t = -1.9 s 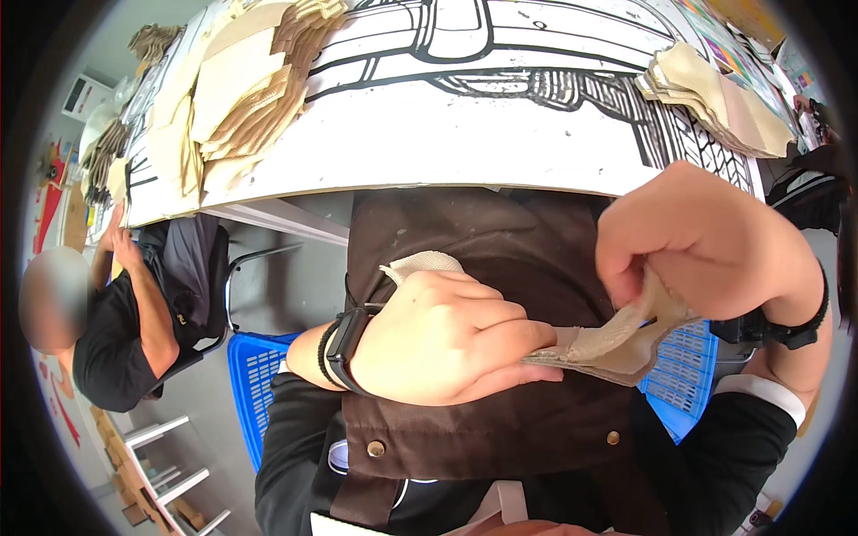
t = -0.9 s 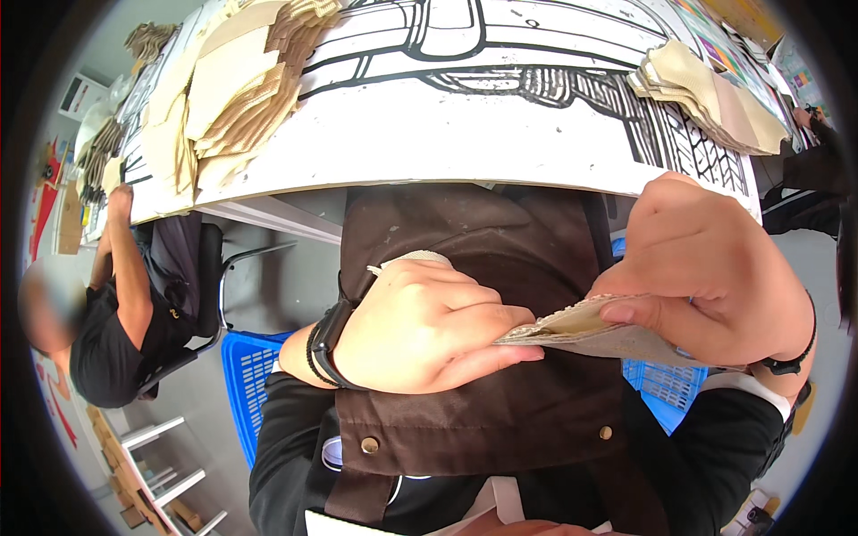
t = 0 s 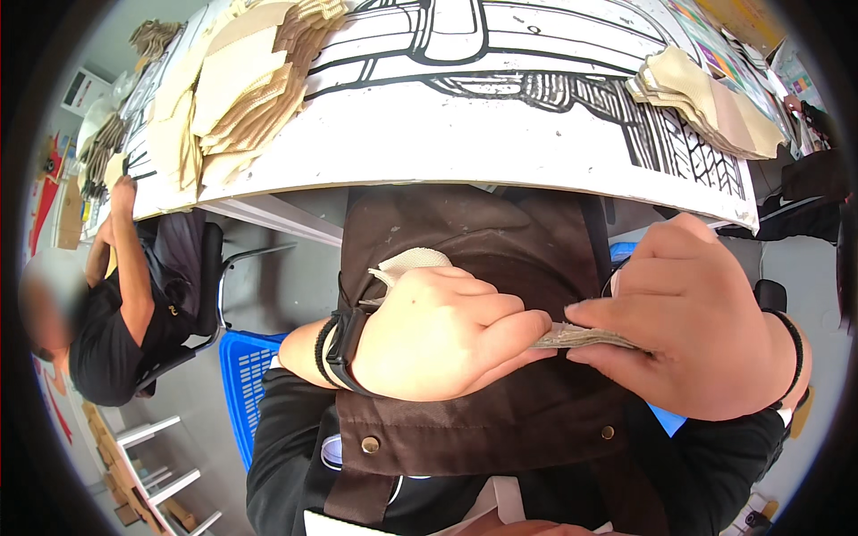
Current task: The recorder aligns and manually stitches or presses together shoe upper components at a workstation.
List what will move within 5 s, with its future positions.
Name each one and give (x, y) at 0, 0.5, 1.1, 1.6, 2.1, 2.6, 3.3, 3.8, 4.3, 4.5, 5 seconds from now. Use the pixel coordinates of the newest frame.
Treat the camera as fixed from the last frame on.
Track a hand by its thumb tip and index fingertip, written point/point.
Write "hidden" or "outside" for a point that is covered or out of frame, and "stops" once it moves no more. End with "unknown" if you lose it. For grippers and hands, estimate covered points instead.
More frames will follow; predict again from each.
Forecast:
beige mesh shoe upper with black collar: (560, 335) (563, 328) (533, 80) (494, 125) (479, 126) (492, 136) (490, 135) (493, 139) (494, 133) (508, 131) (490, 127)
left hand: (524, 353)/(533, 317) (526, 351)/(537, 303) (506, 175)/(552, 119) (488, 209)/(498, 155) (375, 69)/(358, 98) (430, 129)/(435, 119) (408, 94)/(384, 91) (419, 87)/(412, 84) (402, 57)/(419, 33) (558, 111)/(561, 80) (565, 153)/(560, 104)
right hand: (599, 366)/(600, 318) (613, 349)/(625, 324) (669, 201)/(645, 137) (531, 192)/(519, 140) (462, 152)/(464, 128) (452, 152)/(451, 120) (435, 158)/(446, 108) (437, 158)/(446, 111) (429, 158)/(442, 112) (437, 163)/(441, 119) (643, 165)/(647, 150)

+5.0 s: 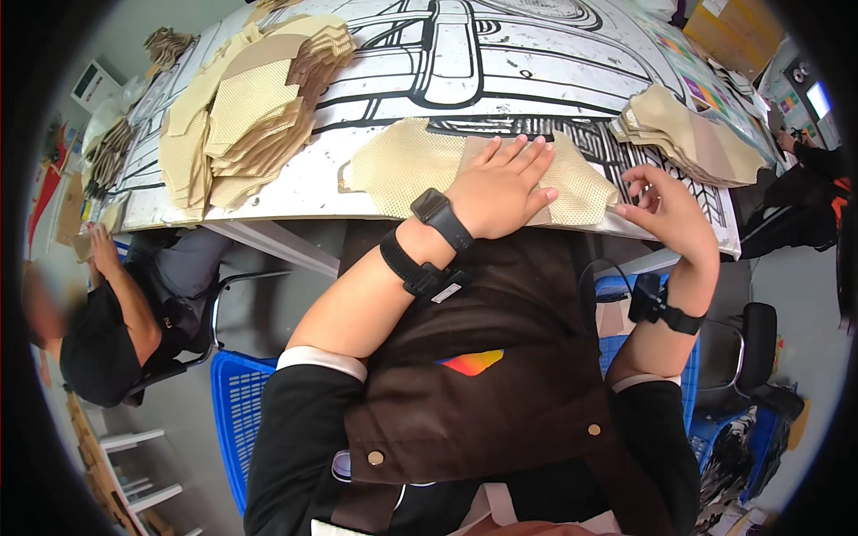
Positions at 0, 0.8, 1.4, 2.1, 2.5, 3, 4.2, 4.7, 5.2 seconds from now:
beige mesh shoe upper with black collar: (483, 169) (485, 168) (486, 170) (479, 172) (481, 168) (492, 180) (484, 279) (513, 302) (516, 285)
left hand: (551, 193)/(547, 147) (551, 193)/(549, 147) (552, 195)/(561, 157) (552, 199)/(571, 175) (552, 198)/(557, 168) (432, 154)/(412, 95) (389, 290)/(342, 247) (483, 322)/(492, 249) (494, 288)/(501, 261)
right hand: (623, 201)/(627, 188) (618, 179)/(601, 159) (590, 161)/(598, 129) (597, 148)/(600, 139) (556, 152)/(556, 124) (569, 176)/(583, 132) (630, 270)/(660, 241) (554, 303)/(553, 289) (559, 280)/(567, 255)

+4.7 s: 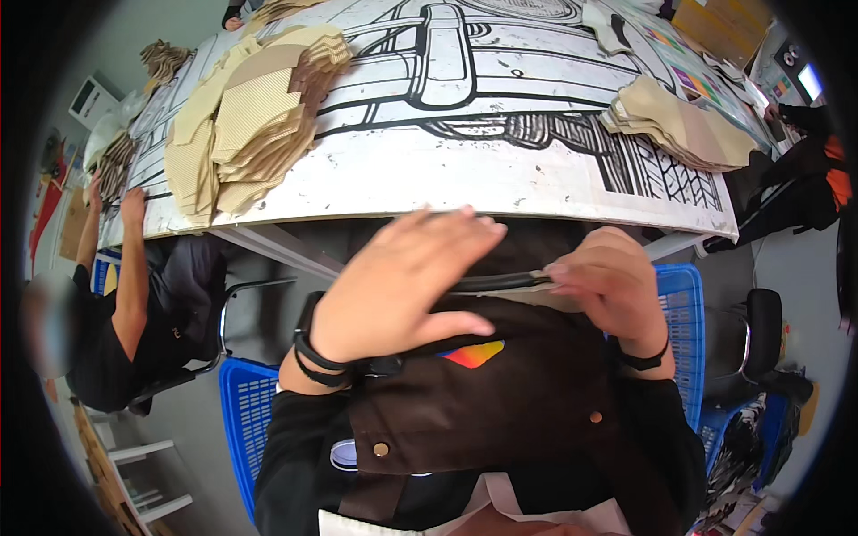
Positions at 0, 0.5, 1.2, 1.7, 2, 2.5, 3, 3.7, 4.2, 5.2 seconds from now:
beige mesh shoe upper with black collar: (516, 288) (519, 272) (514, 247) (510, 253) (512, 252) (512, 257) (527, 263) (499, 239) (483, 265) (488, 243)
left hand: (488, 308)/(494, 237) (497, 276)/(503, 251) (462, 230)/(453, 198) (463, 224)/(451, 225) (476, 231)/(466, 229) (516, 278)/(506, 248) (502, 316)/(500, 308) (494, 272)/(458, 262) (489, 284)/(457, 269) (489, 267)/(471, 256)
right hand: (556, 289)/(554, 274) (559, 266)/(566, 240) (637, 231)/(569, 203) (619, 203)/(566, 177) (627, 201)/(572, 174) (627, 226)/(568, 202) (663, 201)/(628, 168) (482, 292)/(476, 224) (547, 253)/(521, 218) (542, 269)/(535, 217)

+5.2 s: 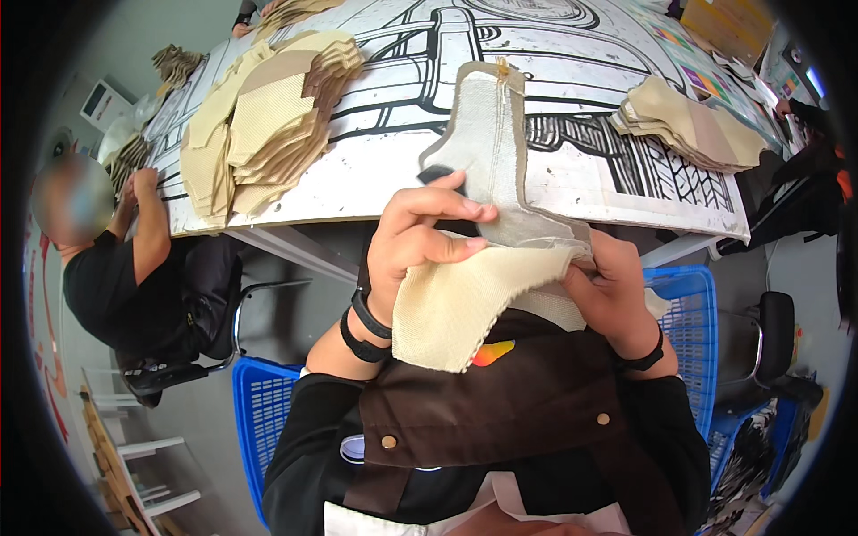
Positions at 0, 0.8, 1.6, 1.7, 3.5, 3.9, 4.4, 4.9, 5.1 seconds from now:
beige mesh shoe upper with black collar: (493, 241) (494, 255) (552, 238) (550, 238) (578, 305) (563, 284) (541, 289) (506, 300) (486, 305)
left hand: (494, 265)/(476, 253) (497, 274)/(485, 255) (510, 268)/(488, 224) (507, 265)/(487, 226) (492, 320)/(481, 313) (494, 290)/(455, 295) (505, 290)/(495, 297) (490, 332)/(521, 284) (481, 330)/(517, 284)
right hand: (548, 267)/(540, 216) (555, 286)/(536, 245) (587, 254)/(586, 219) (589, 250)/(589, 218) (663, 268)/(652, 258) (659, 276)/(633, 240) (572, 288)/(561, 224) (591, 318)/(567, 297) (593, 317)/(565, 294)

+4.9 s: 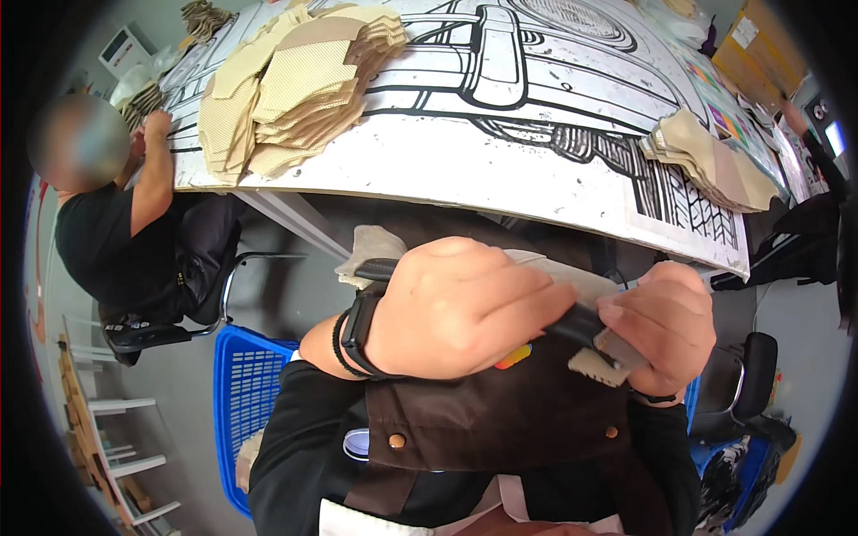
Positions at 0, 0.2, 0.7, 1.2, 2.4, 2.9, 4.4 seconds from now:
beige mesh shoe upper with black collar: (543, 297) (520, 301) (527, 291) (620, 240) (552, 134) (563, 133) (560, 130)
shoe upper with white lining and black trim: hidden hidden (661, 40) (661, 40) (652, 53) outside (188, 66)
left hand: (521, 328)/(563, 283) (509, 325)/(555, 283) (535, 323)/(562, 271) (507, 218)/(521, 153) (500, 92)/(494, 90) (516, 89)/(508, 86) (515, 111)/(510, 94)
right hand: (616, 325)/(604, 301) (618, 324)/(600, 298) (582, 325)/(593, 296) (702, 253)/(719, 229) (657, 98)/(662, 98) outside (603, 186)/(598, 171)

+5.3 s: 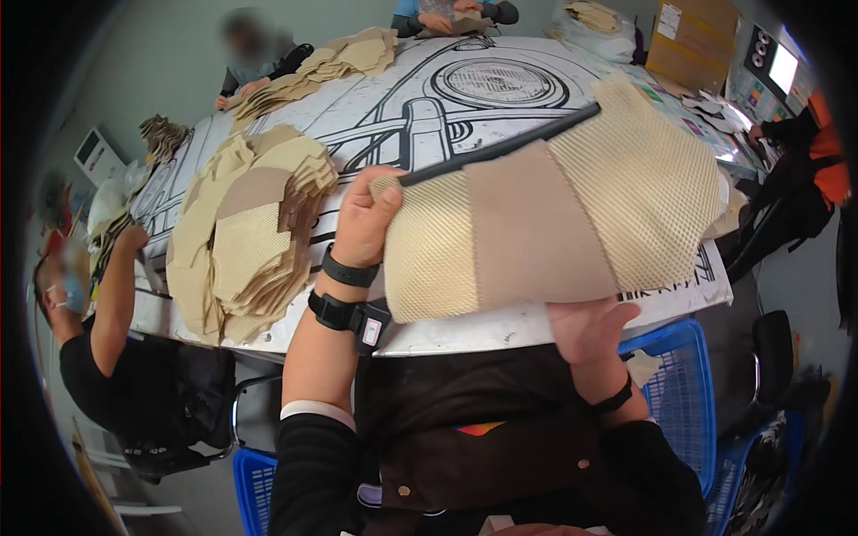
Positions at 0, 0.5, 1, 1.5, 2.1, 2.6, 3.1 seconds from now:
beige mesh shoe upper with black collar: (536, 221) (585, 228) (678, 192) (691, 180) (672, 186) (672, 192) (649, 189)
left hand: (394, 190)/(402, 174) (468, 239)/(465, 198) (401, 181)/(396, 167) (404, 187)/(397, 172) (411, 186)/(401, 169) (414, 193)/(404, 175) (417, 189)/(409, 172)
right hand: (628, 292)/(594, 231) (602, 241)/(611, 217) (705, 209)/(710, 204) (725, 204)/(721, 200) (699, 194)/(725, 206) (680, 182)/(676, 161) (660, 129)/(659, 78)

